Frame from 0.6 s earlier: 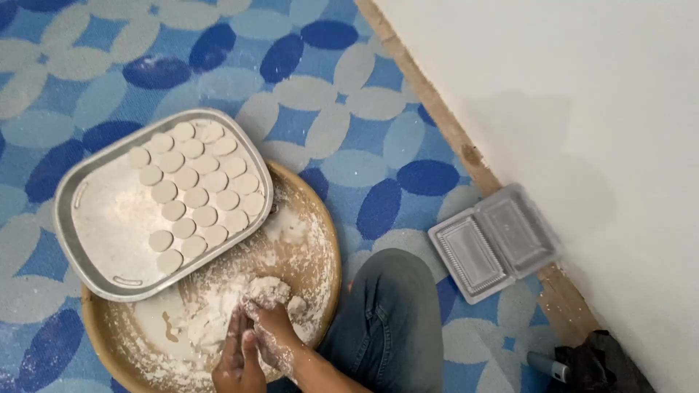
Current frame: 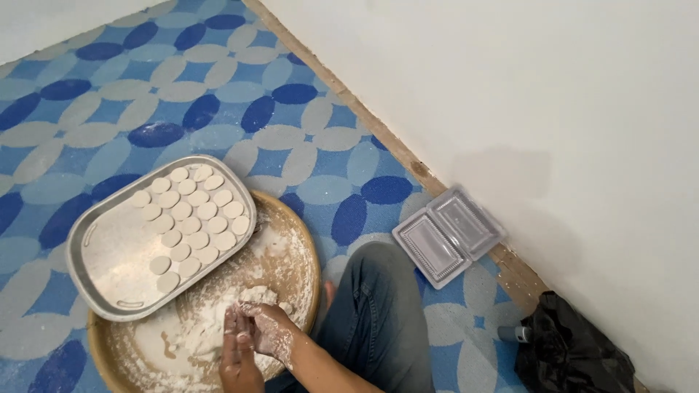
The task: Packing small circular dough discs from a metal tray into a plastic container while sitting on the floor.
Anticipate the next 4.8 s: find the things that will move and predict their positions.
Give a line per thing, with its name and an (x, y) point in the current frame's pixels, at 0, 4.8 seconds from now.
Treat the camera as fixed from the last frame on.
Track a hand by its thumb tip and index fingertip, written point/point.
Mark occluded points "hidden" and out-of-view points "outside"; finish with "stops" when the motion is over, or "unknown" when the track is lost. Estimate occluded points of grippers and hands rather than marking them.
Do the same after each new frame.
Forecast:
left hand: (242, 333)/(228, 313) (283, 176)/(304, 171)
right hand: (237, 307)/(244, 309) (381, 227)/(372, 223)

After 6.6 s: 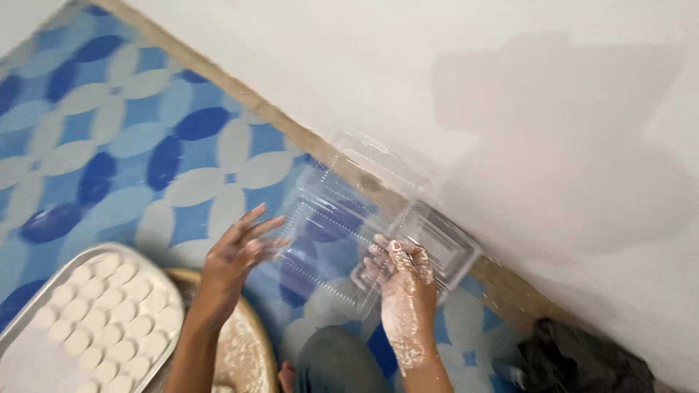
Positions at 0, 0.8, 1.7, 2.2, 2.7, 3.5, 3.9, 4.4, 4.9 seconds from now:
clear plastic clamshell container: (347, 224) outside outside outside outside outside outside outside outside
left hand: (257, 242)/(263, 208) outside outside outside outside outside outside outside outside
right hand: (390, 248)/(396, 249) (104, 349)/(122, 306) (165, 347)/(169, 333) (160, 335)/(162, 324) (161, 338)/(157, 308) (164, 328)/(163, 316) (154, 332)/(153, 309) (173, 331)/(144, 316) (183, 311)/(156, 309)

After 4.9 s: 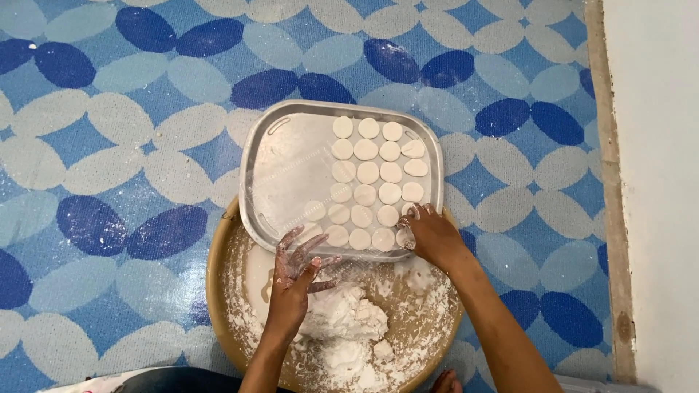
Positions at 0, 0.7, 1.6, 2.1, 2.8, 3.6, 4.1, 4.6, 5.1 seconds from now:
clear plastic clamshell container: (317, 216) (314, 217) (311, 217) (311, 217) (346, 266) (356, 261) (353, 265) (340, 256) (333, 245)
white dough disc: (404, 237) (403, 240) (412, 231) (411, 235) (343, 281) (339, 280) (338, 279) (322, 270) (316, 265)
left hand: (317, 260)/(297, 232) (317, 263)/(295, 237) (311, 262)/(292, 238) (310, 261)/(288, 239) (314, 271)/(315, 258) (319, 268)/(313, 257) (326, 274)/(333, 254) (306, 270)/(306, 256) (302, 259)/(281, 250)
right hand: (426, 243)/(406, 215) (413, 255)/(396, 222) (395, 253)/(418, 207) (402, 253)/(408, 217) (361, 281)/(344, 263) (375, 314)/(349, 264) (375, 312)/(354, 268) (408, 245)/(413, 230) (412, 232)/(430, 196)

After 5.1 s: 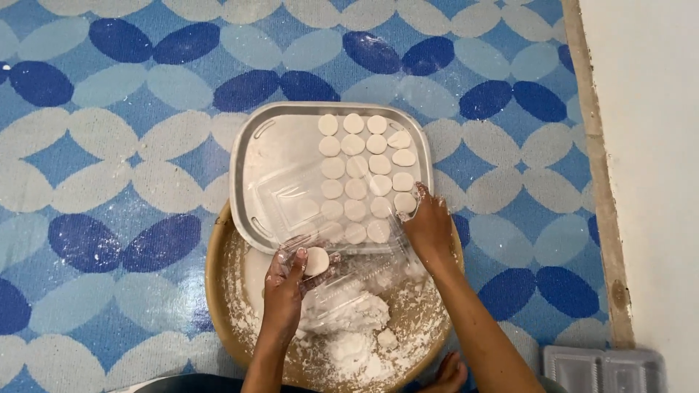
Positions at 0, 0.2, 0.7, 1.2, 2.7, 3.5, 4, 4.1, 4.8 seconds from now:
left hand: (299, 257)/(279, 250) (301, 255)/(281, 246) (299, 255)/(280, 247) (299, 256)/(284, 243) (300, 257)/(282, 246) (298, 257)/(278, 248) (296, 256)/(282, 242) (298, 256)/(289, 241) (298, 254)/(298, 241)
right hand: (407, 221)/(422, 184) (403, 215)/(421, 184) (401, 214)/(412, 187) (406, 211)/(403, 192) (404, 218)/(416, 184) (396, 216)/(412, 189) (402, 221)/(412, 196) (406, 218)/(412, 198) (399, 236)/(423, 196)

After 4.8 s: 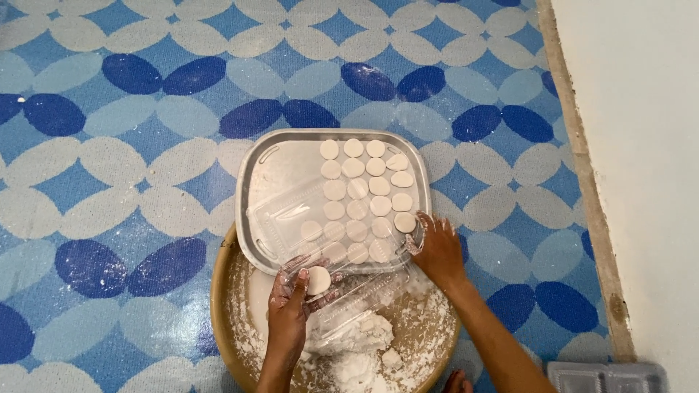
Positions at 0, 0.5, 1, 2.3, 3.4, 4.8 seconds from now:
clear plastic clamshell container: (332, 257) (354, 267) (369, 267) (353, 248) (345, 245) (340, 247)
white dough disc: (317, 281) (328, 283) (343, 279) (325, 270) (320, 267) (315, 266)
left hand: (303, 273)/(303, 260) (315, 278)/(297, 266) (332, 271)/(316, 260) (310, 266)/(297, 257) (304, 266)/(291, 256) (301, 263)/(295, 252)
right hand: (399, 253)/(421, 213) (420, 226)/(424, 210) (422, 225)/(425, 210) (416, 217)/(414, 217) (414, 223)/(416, 211) (419, 238)/(397, 208)

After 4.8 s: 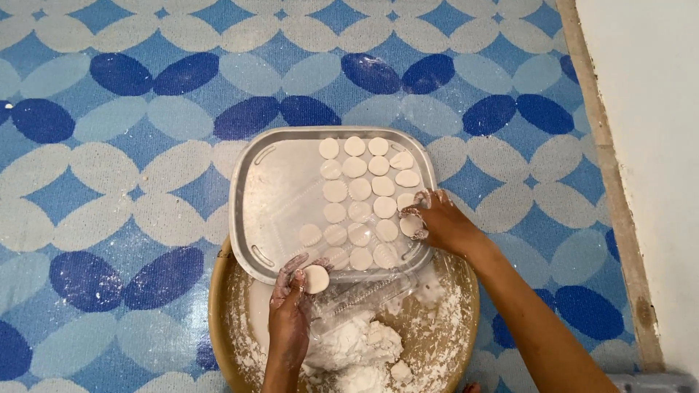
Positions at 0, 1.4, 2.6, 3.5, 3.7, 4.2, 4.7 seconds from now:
clear plastic clamshell container: (341, 258) (342, 259) (317, 255) (340, 256) stops
white dough disc: (411, 225) (419, 223) (332, 260) stops
right hand: (427, 244)/(403, 212) (420, 232)/(422, 212) (345, 283)/(341, 256) (427, 250)/(431, 230) (429, 238)/(442, 218) (412, 221)/(399, 188) (393, 229)/(399, 181)

